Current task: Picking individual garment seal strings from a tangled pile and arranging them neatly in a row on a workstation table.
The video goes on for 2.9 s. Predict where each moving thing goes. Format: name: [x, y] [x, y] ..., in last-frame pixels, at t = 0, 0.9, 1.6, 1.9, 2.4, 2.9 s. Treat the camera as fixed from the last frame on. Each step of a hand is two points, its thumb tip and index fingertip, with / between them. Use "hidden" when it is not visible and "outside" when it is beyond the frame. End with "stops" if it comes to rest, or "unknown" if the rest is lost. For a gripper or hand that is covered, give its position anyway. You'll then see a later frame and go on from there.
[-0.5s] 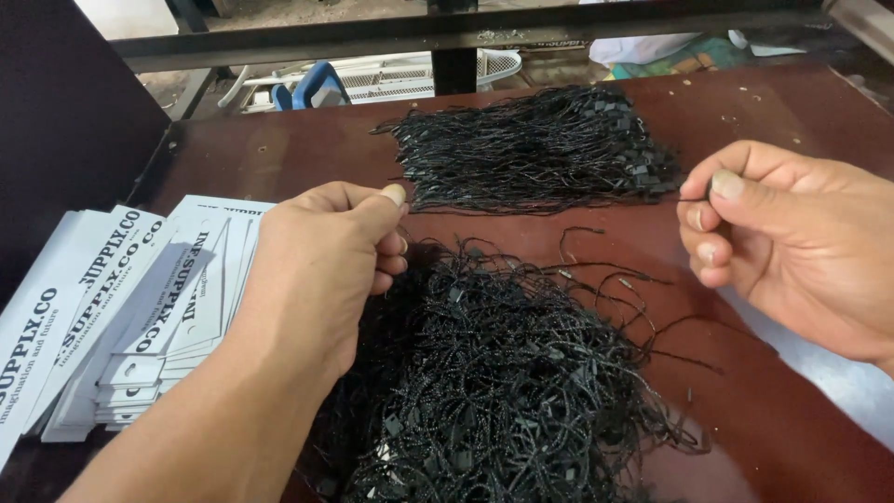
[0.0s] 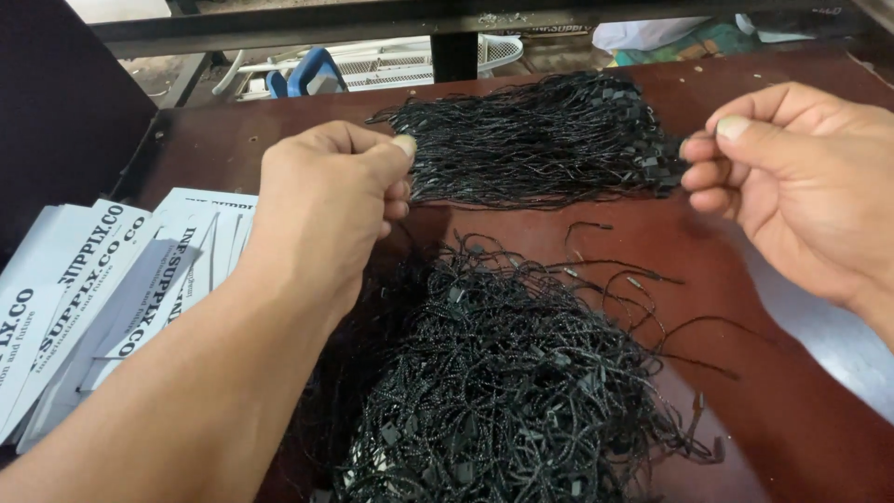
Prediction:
black garment seal string: [601, 261] [601, 261] [601, 261] [601, 261] [584, 259] [566, 255]
left hand: [407, 140]/[397, 166] [416, 145]/[429, 158] [516, 288]/[501, 285] [508, 290]/[477, 296] [484, 266]/[469, 274] [513, 227]/[482, 245]
right hand: [718, 127]/[720, 126] [672, 117]/[663, 110] [640, 328]/[606, 304] [638, 323]/[640, 339] [643, 358]/[615, 311] [674, 295]/[649, 270]

